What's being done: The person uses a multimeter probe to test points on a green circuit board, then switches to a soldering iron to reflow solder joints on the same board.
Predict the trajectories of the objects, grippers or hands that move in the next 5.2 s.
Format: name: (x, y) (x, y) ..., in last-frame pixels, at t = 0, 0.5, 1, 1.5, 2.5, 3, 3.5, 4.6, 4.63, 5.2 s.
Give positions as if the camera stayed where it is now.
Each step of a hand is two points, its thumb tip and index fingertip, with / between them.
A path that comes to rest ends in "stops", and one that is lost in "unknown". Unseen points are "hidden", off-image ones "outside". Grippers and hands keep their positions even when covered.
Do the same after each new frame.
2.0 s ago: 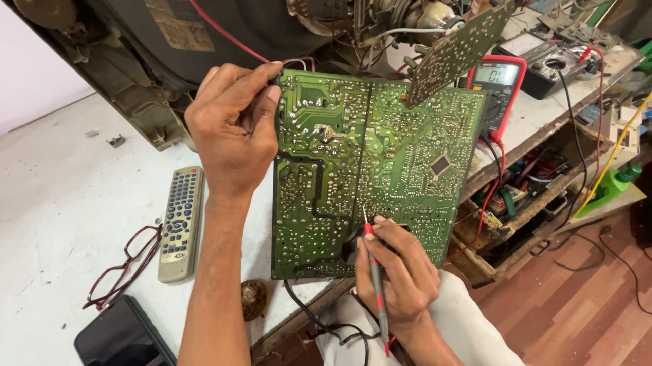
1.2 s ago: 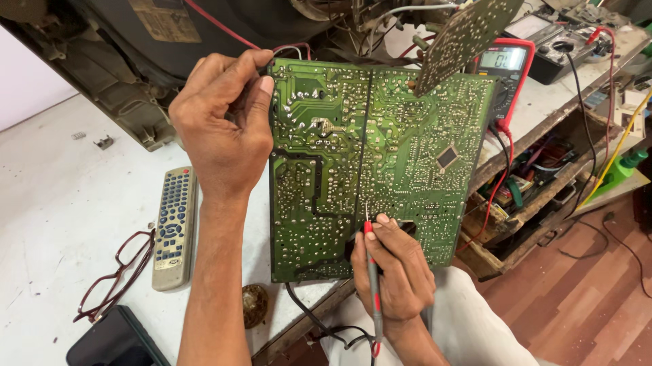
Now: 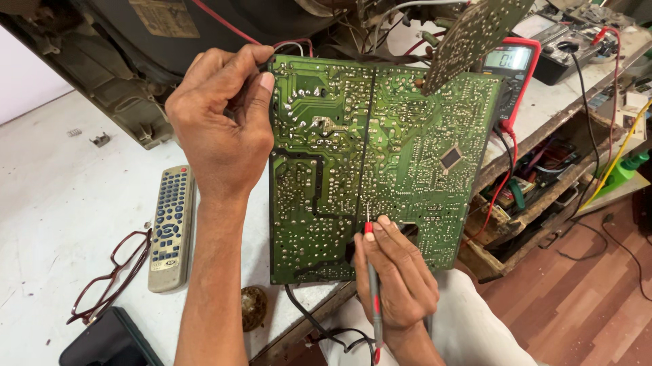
red and grey multimeter probe: (373, 280) (387, 283) (384, 283) (418, 268) (396, 280) (392, 280) (387, 281) (388, 279) (385, 280) (377, 268)
right hand: (362, 232)/(369, 232) (367, 235)/(375, 229) (366, 235)/(373, 229) (379, 236)/(388, 225) (376, 234)/(385, 231) (374, 233)/(381, 232) (367, 238)/(375, 233) (368, 240)/(374, 235) (366, 240)/(371, 233) (359, 241)/(365, 232)

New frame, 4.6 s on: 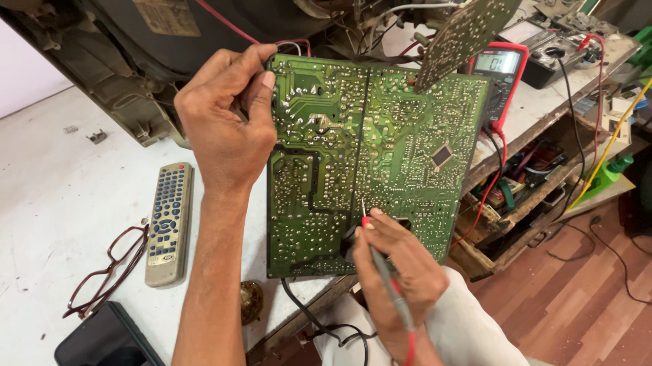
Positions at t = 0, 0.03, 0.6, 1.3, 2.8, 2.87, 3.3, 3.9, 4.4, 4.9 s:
large green circuit board: (368, 167) (368, 167) (368, 164) (375, 167) (372, 236) (370, 228) (398, 170) (406, 159) (369, 177) (367, 197)
red and grey multimeter probe: (384, 271) (381, 272) (373, 261) (422, 268) hidden hidden hidden hidden hidden hidden
yellow soldering iron: hidden hidden hidden hidden outside outside outside (542, 73) (322, 301) (200, 334)
left hand: (267, 75)/(272, 45) (267, 75)/(271, 45) (268, 71)/(273, 43) (277, 79)/(280, 54) (321, 129)/(323, 105) (315, 133)/(318, 110) (326, 112)/(329, 95) (348, 48)/(348, 20) (321, 85)/(320, 59) (326, 116)/(323, 91)
right hand: (365, 235)/(371, 229) (362, 234)/(368, 228) (356, 234)/(362, 225) (382, 226)/(386, 221) (442, 274)/(439, 253) (493, 202)/(489, 190) outside outside (419, 254)/(408, 249) (316, 310)/(319, 296)

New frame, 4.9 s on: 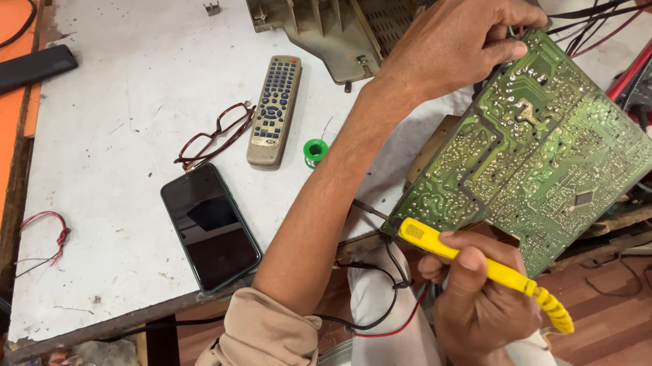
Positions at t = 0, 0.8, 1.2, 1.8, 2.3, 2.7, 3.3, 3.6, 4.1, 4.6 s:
large green circuit board: (526, 158) (532, 169) (522, 166) (513, 175) (505, 186) (510, 144) (549, 137) stops
yellow soldering iron: (433, 241) outside (636, 285) (569, 280) (553, 304) (613, 244) outside outside outside outside
left hand: (527, 50)/(542, 16) (512, 54)/(534, 24) (497, 49)/(519, 21) (500, 48)/(523, 23) (498, 44)/(521, 19) (485, 14)/outside (481, 2)/outside (477, 4)/outside stops
right hand: (473, 252)/(461, 239) outside/(645, 330) (625, 320)/(626, 314) (471, 280)/(504, 291) (510, 269)/(535, 264) (538, 251)/(566, 240) (615, 252)/(649, 242) outside outside outside/(642, 223)

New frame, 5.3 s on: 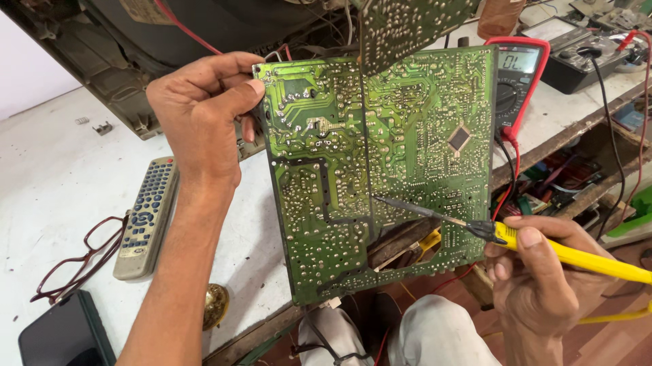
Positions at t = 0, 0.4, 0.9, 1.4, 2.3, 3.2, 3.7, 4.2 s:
yellow soldering iron: (507, 236) (506, 235) (503, 235) (503, 237) (532, 236) (538, 243) (536, 250) (540, 252)
right hand: (534, 232)/(516, 232) (534, 232)/(518, 230) (531, 230)/(514, 231) (532, 232)/(515, 232) (568, 225)/(544, 229) (577, 232)/(552, 242) (574, 246)/(552, 250) (579, 251)/(556, 251)

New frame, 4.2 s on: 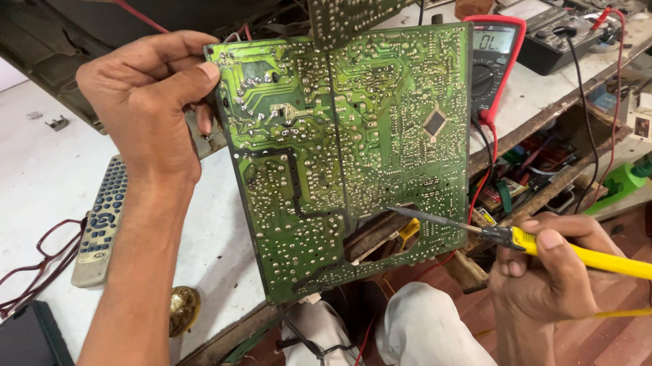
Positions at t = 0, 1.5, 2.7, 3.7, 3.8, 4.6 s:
yellow soldering iron: (522, 240) (513, 245) (509, 250) (521, 250) stops
right hand: (561, 237)/(537, 238) (545, 248)/(535, 244) (540, 249)/(529, 247) (556, 255)/(544, 256) (548, 254)/(539, 256) (541, 254)/(533, 257)

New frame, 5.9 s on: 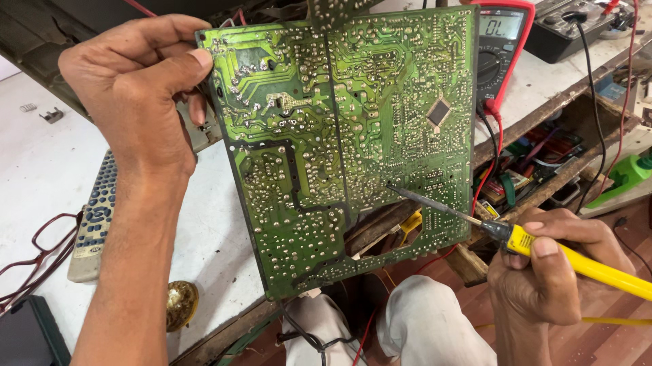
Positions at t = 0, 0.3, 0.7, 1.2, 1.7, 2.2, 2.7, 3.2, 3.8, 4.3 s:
right hand: (553, 240)/(541, 238) (553, 236)/(541, 237) (554, 242)/(541, 238) (547, 250)/(536, 242) (540, 252)/(534, 248) (543, 256)/(536, 245) (544, 254)/(538, 246) (543, 254)/(536, 246) (545, 256)/(538, 251) (562, 253)/(559, 244)

